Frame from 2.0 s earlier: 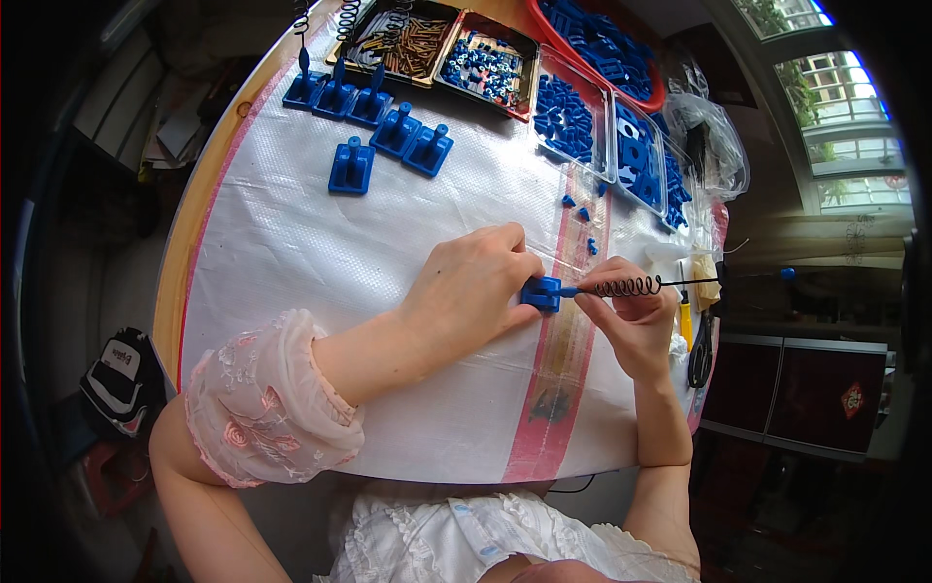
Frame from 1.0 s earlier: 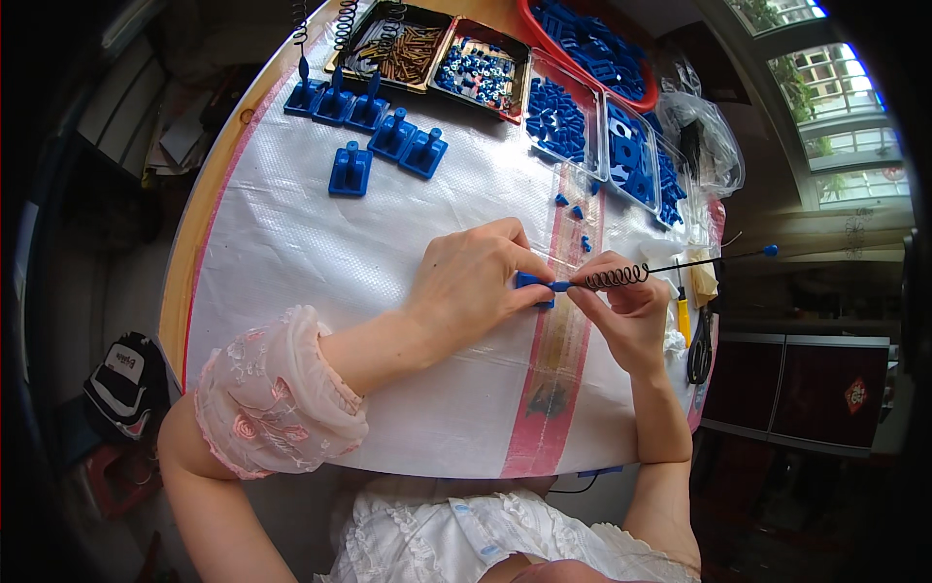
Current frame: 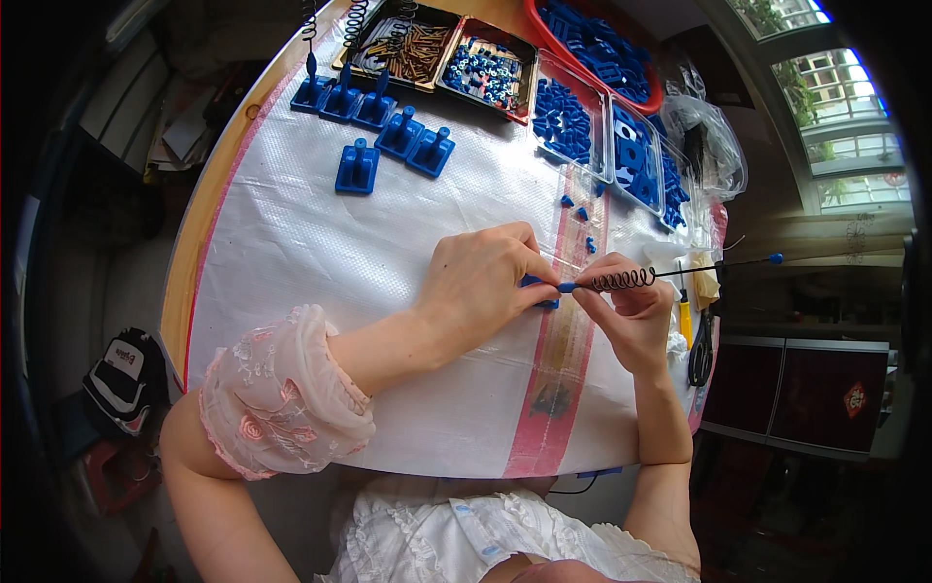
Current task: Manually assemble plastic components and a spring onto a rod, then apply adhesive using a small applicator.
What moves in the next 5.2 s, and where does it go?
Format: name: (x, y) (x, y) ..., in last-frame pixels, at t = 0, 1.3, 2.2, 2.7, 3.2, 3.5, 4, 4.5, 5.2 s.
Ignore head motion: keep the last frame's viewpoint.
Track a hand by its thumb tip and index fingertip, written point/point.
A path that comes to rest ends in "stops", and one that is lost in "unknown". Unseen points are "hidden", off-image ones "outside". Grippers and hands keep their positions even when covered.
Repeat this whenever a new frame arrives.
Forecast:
black coiled spring rod with blue ends: (636, 277) (662, 294) (634, 302) (638, 316) (630, 348) (626, 361) (638, 333) (632, 298) (635, 308)
blue plastic mounting base: (536, 287) (537, 304) (523, 316) (525, 314) hidden hidden hidden (521, 330) (521, 320)
left hand: (552, 294)/(553, 282) (558, 317)/(563, 307) (543, 329)/(542, 320) (543, 324)/(544, 314) (545, 316)/(553, 312) (545, 315)/(552, 311) (544, 322)/(555, 315) (543, 336)/(542, 325) (550, 328)/(544, 319)
right hand: (574, 295)/(575, 279) (587, 313)/(587, 302) (568, 323)/(571, 308) (566, 325)/(568, 309) (561, 331)/(569, 319) (559, 334)/(572, 323) (564, 329)/(572, 316) (566, 327)/(564, 310) (564, 325)/(562, 311)

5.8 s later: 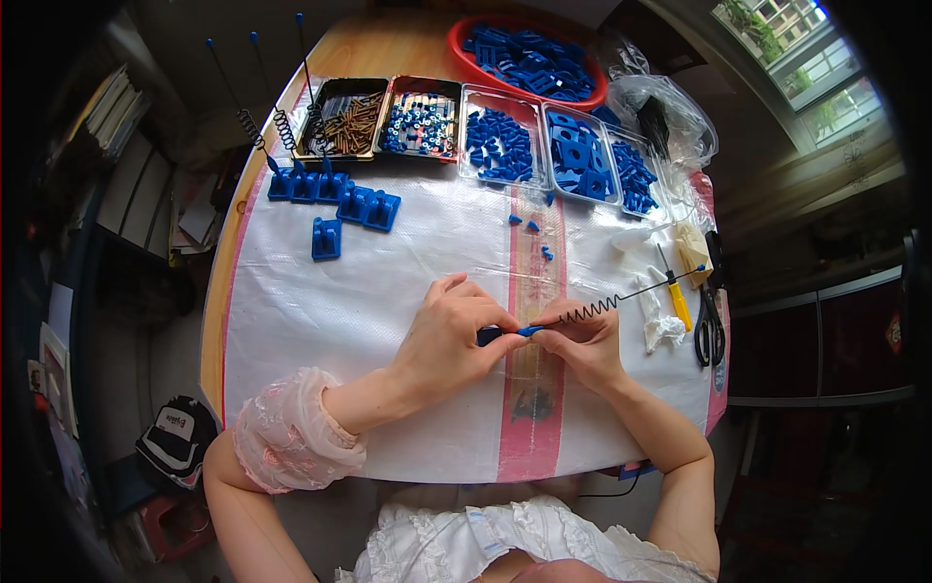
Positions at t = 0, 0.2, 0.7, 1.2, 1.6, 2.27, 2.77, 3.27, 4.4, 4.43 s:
black coiled spring rod with blue ends: (603, 305) (604, 307) (604, 313) (606, 319) (607, 328) (603, 305) (601, 308) (604, 315) (606, 342) (606, 342)

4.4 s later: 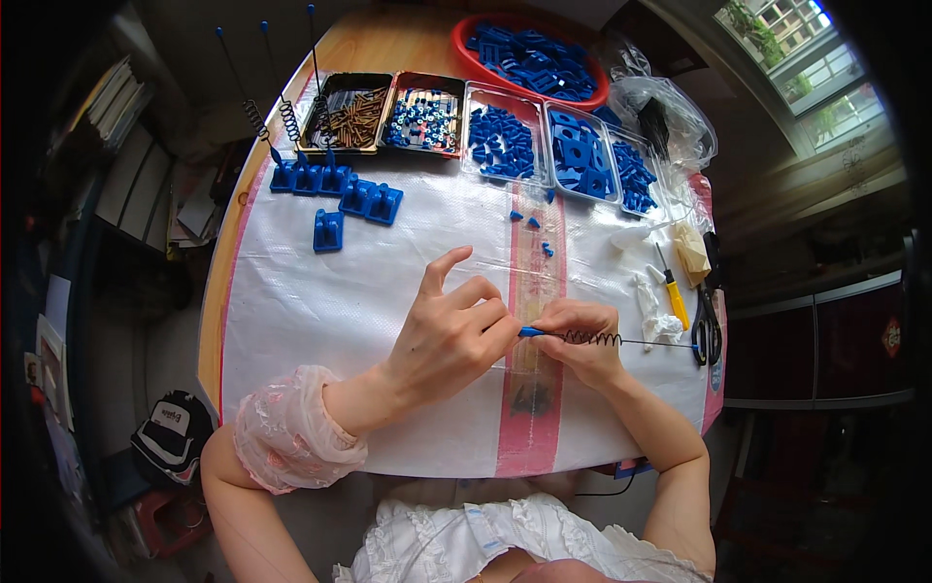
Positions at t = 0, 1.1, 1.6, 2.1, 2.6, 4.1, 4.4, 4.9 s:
black coiled spring rod with blue ends: (604, 338) (602, 350) (598, 360) (596, 366) (605, 331) (601, 308) stops

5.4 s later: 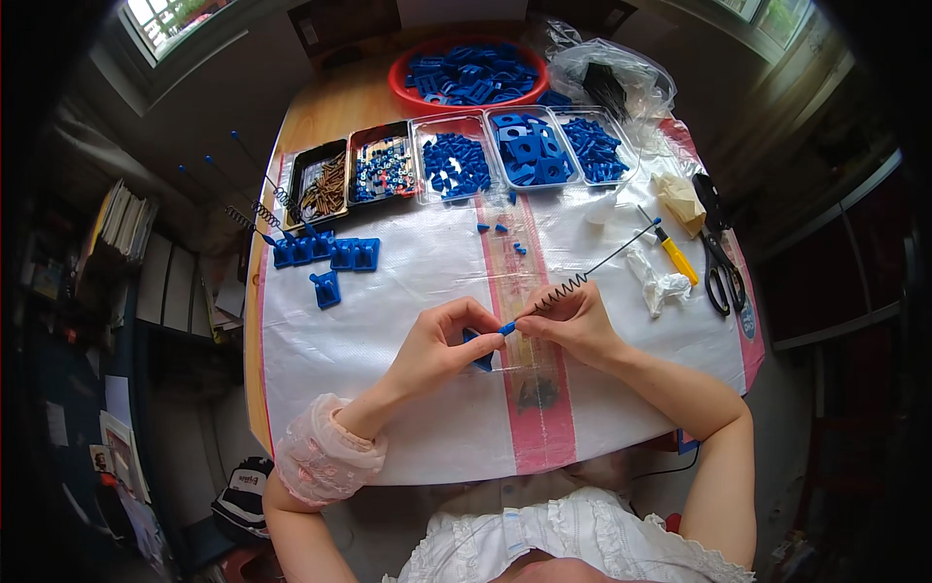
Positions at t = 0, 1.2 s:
black coiled spring rod with blue ends: (574, 283) (582, 301)

